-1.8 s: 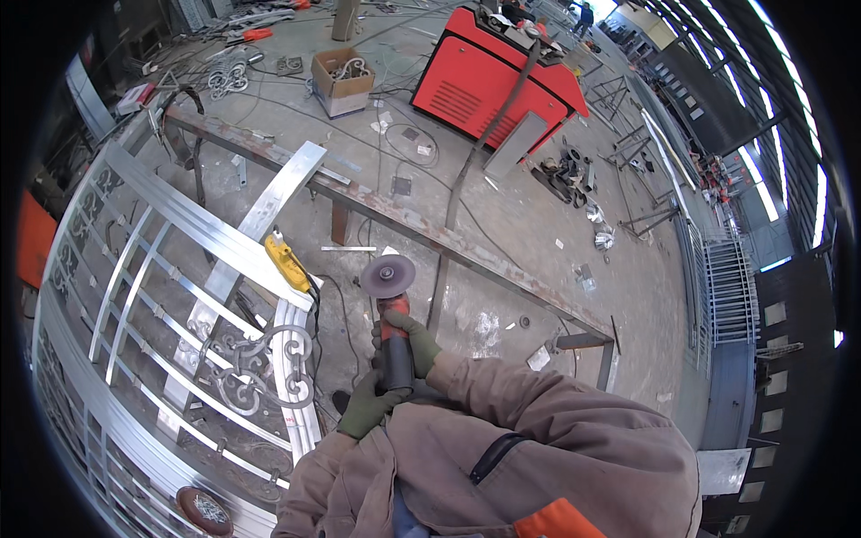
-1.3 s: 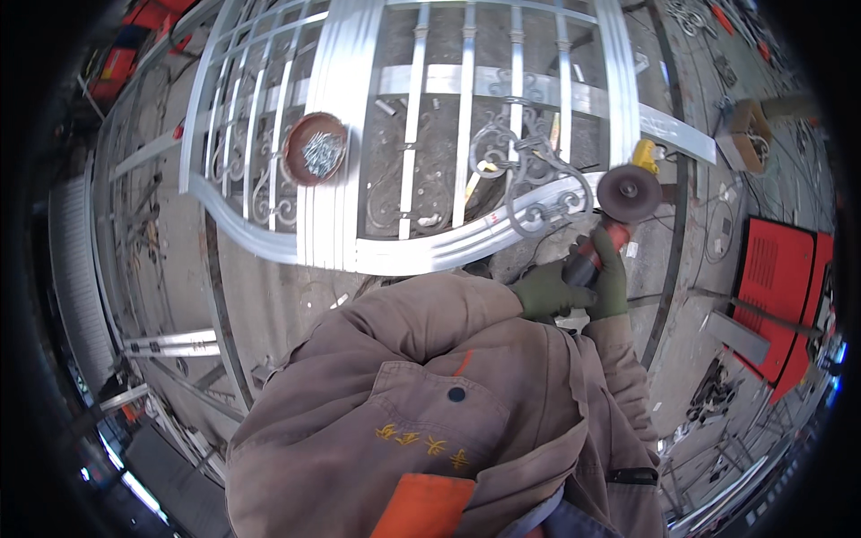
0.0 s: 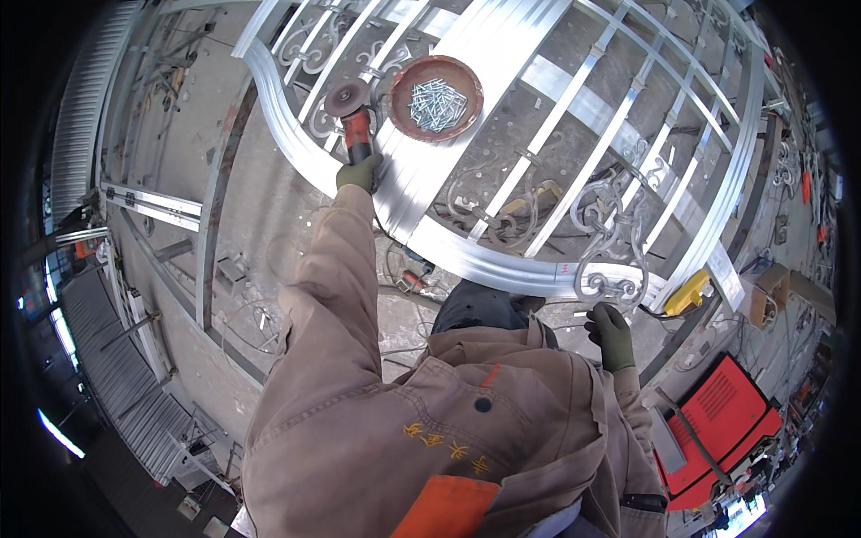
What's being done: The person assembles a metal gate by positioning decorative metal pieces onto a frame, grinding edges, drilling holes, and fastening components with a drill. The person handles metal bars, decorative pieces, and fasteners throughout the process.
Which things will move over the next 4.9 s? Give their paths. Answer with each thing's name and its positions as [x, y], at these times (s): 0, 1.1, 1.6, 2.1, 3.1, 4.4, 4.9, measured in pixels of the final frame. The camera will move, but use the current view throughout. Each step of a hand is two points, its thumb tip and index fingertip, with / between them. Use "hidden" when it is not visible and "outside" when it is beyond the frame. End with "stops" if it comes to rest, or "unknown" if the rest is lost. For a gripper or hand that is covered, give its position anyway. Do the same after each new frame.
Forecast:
silver decorative scroll half: [587, 262] [587, 262] [587, 262] [599, 259] [608, 279] [677, 356] [665, 398]
silver decorative scroll half: [635, 258] [635, 258] [635, 258] [640, 262] [645, 292] [705, 368] [696, 401]
left hand: [373, 155]/[365, 167] [366, 170]/[339, 167] [357, 177]/[336, 169] [349, 175]/[314, 172] [627, 266]/[612, 248] [667, 375]/[672, 334] [689, 404]/[655, 385]
right hand: [595, 303]/[591, 301] [610, 304]/[605, 303] [601, 299]/[598, 298] [628, 289]/[629, 290] [659, 303]/[652, 292] [694, 390]/[697, 364] [690, 415]/[664, 396]

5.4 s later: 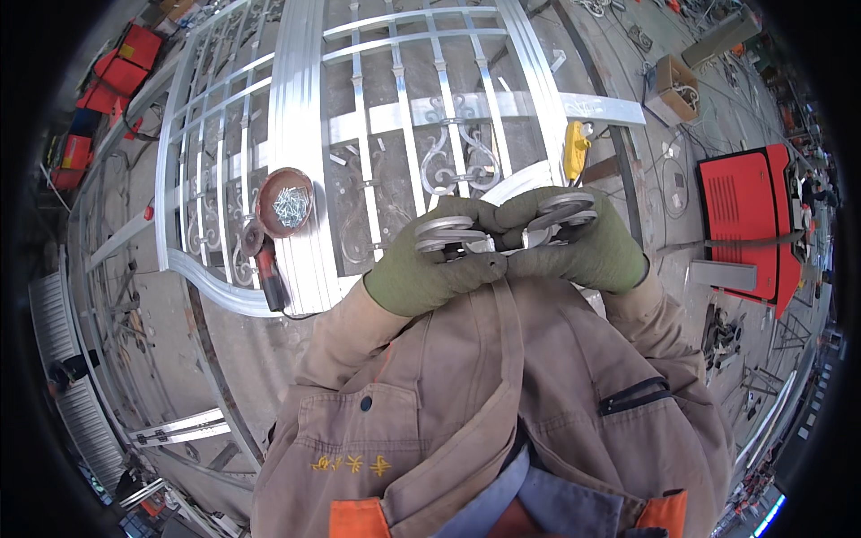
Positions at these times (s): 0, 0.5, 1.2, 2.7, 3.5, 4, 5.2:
silver decorative scroll half: [453, 235] [455, 271] [474, 198] [480, 153] [520, 133] stops
silver decorative scroll half: [558, 219] [557, 261] [581, 180] [668, 73] [618, 62] stops
left hand: [497, 264]/[495, 232] [481, 265]/[481, 248] [489, 219]/[493, 203] [490, 150]/[462, 136] [499, 170]/[493, 167] [501, 153]/[498, 151] [501, 157]/[496, 161]
right hand: [509, 260]/[501, 219] [514, 267]/[520, 241] [653, 129]/[628, 122] [663, 88]/[666, 92] [531, 141]/[534, 141] [535, 148]/[537, 150] [517, 131]/[523, 129]

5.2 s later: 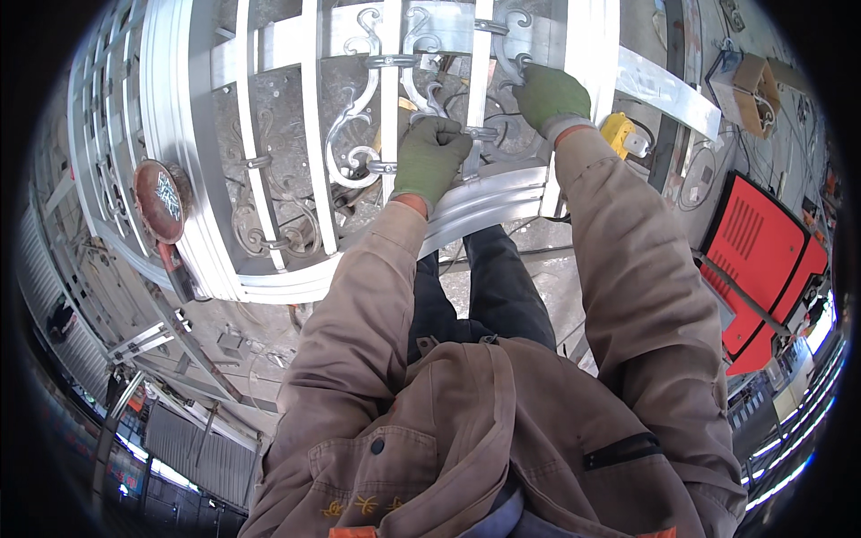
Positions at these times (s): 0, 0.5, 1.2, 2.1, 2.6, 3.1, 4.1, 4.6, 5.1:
silver decorative scroll half: [509, 94] [507, 95] [507, 90] [532, 80] [539, 65] [525, 79] [546, 63] hidden hidden
blue electric drill: hidden hidden hidden hidden hidden hidden [323, 255] [323, 255] [362, 281]
left hand: [469, 137]/[460, 135] [472, 134]/[461, 136] [489, 114]/[479, 80] [448, 217]/[421, 186] [452, 300]/[444, 287] [444, 299]/[438, 292] [390, 303]/[389, 302] [340, 270]/[324, 271] [368, 290]/[371, 294]
right hand: [514, 88]/[528, 83] [511, 90]/[527, 82] [514, 90]/[526, 83] [528, 84]/[543, 75] [531, 71]/[548, 58] [517, 82]/[535, 66] [532, 65]/[547, 49] [583, 40]/[588, 44] [555, 65]/[568, 59]

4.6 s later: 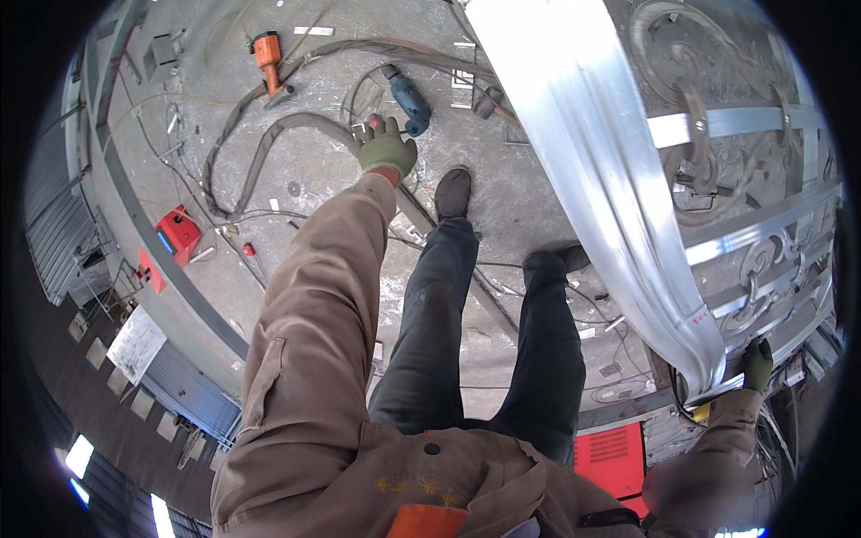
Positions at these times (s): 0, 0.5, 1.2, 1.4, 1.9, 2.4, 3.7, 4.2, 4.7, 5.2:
silver decorative scroll half: hidden hidden [737, 303] [739, 308] [754, 332] [744, 327] [748, 321] [741, 313] [737, 331] [743, 325]
blue electric drill: [408, 101] [459, 209] [725, 450] [725, 450] [725, 450] [680, 391] [785, 472] [806, 413] [815, 400] hidden
left hand: [401, 139]/[378, 114] [433, 217]/[414, 217] [659, 440]/[660, 428] [684, 414]/[682, 397] [692, 376]/[690, 353] [689, 375]/[688, 348] [723, 328]/[741, 326] [721, 331]/[727, 318] [721, 337]/[721, 322] [723, 338]/[725, 325]
right hand: [751, 328]/[747, 329] [741, 322]/[739, 322] [739, 313]/[740, 306] [742, 316]/[742, 310] [749, 345]/[751, 335] [650, 380]/[646, 356] [747, 469]/[749, 445] [766, 408]/[758, 401] [773, 404]/[765, 396] [784, 400]/[776, 400]

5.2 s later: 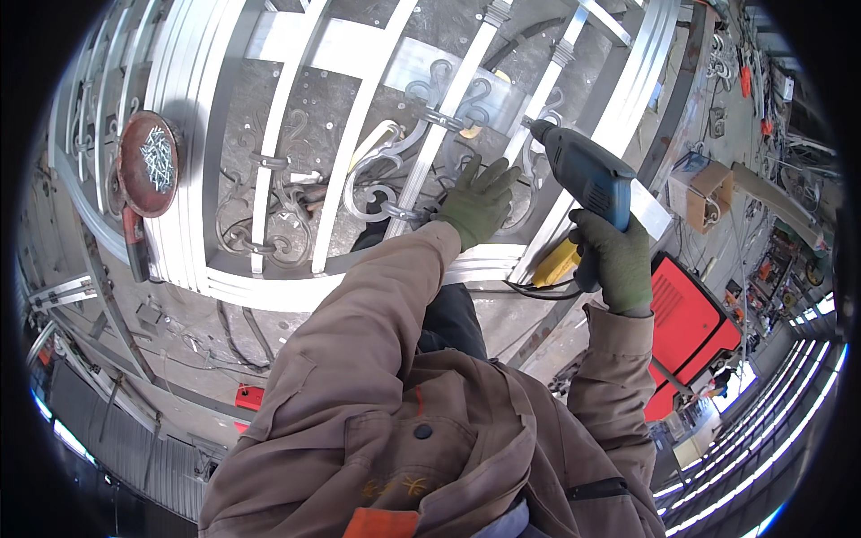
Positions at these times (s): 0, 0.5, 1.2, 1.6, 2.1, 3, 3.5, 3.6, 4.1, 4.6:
blue electric drill: [588, 172] [575, 147] [566, 142] [573, 148] [589, 152] [574, 311] [546, 294] [544, 290] [535, 282] [528, 272]
left hand: [506, 210]/[505, 196] [509, 213]/[510, 197] [508, 212]/[514, 197] [507, 213]/[509, 197] [505, 211]/[507, 195] [485, 202]/[486, 188] [488, 180]/[491, 180] [490, 177]/[491, 179] [558, 127]/[544, 88] [563, 147]/[559, 114]
right hand: [582, 217]/[584, 219] [589, 203]/[595, 207] [587, 201]/[594, 203] [589, 199]/[594, 200] [600, 202]/[603, 206] [550, 337]/[548, 330] [525, 319]/[525, 311] [523, 316]/[523, 308] [511, 314]/[529, 287] [502, 319]/[532, 285]

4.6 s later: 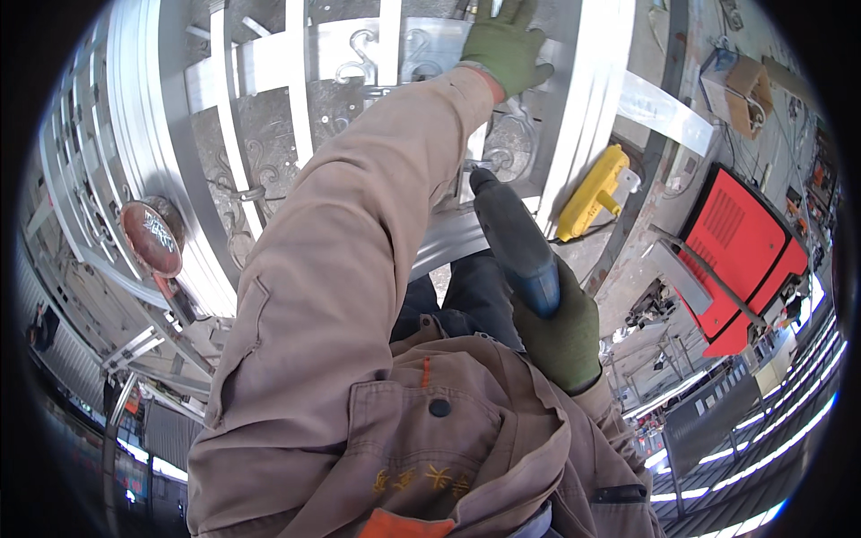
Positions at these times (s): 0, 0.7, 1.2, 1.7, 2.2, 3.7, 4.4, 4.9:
silver decorative scroll half: [518, 121] [519, 123] [515, 126] [478, 122] [490, 122] [496, 120] [500, 116] [503, 111]
blue electric drill: [517, 242] [510, 238] [506, 241] [481, 235] [498, 234] [512, 244] [559, 297] [579, 279]
left hand: [544, 67]/[527, 30] [528, 43]/[531, 34] [523, 44]/[523, 33] [499, 39]/[510, 22] [499, 47]/[506, 28] [512, 45]/[519, 30] [509, 57]/[509, 37] [446, 194]/[428, 190]
right hand: [507, 297]/[541, 247] [510, 300]/[542, 238] [510, 300]/[545, 236] [516, 295]/[529, 247] [521, 288]/[531, 247] [528, 295]/[542, 251] [556, 351]/[558, 329] [580, 327]/[565, 308]

